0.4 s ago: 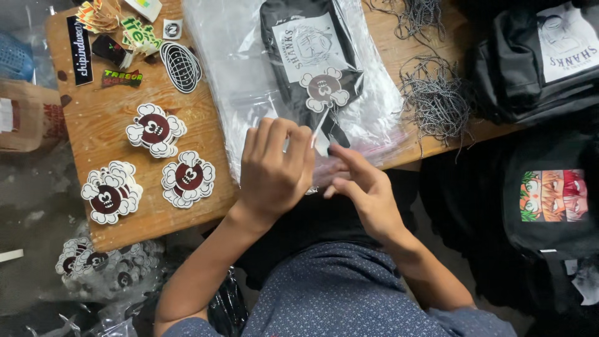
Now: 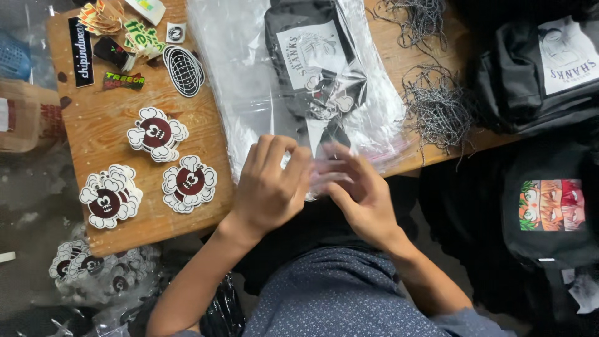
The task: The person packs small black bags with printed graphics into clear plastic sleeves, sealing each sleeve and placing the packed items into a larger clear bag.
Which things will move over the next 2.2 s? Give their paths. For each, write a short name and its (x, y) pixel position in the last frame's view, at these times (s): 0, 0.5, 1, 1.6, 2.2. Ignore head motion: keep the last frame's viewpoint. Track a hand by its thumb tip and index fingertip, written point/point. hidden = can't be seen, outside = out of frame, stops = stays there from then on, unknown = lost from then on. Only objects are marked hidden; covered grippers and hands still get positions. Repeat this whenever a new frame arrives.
clear plastic sleeve containing a black printed bag: (304, 84) (305, 91) (301, 86) (298, 81) (291, 74)
left hand: (307, 161)/(305, 155) (262, 201)/(280, 178) (268, 196)/(268, 165) (254, 169)/(275, 153) (232, 111)/(249, 130)
right hand: (328, 184)/(331, 150) (388, 165)/(387, 159) (395, 125)/(398, 125) (399, 91)/(399, 90) (375, 54)/(373, 61)

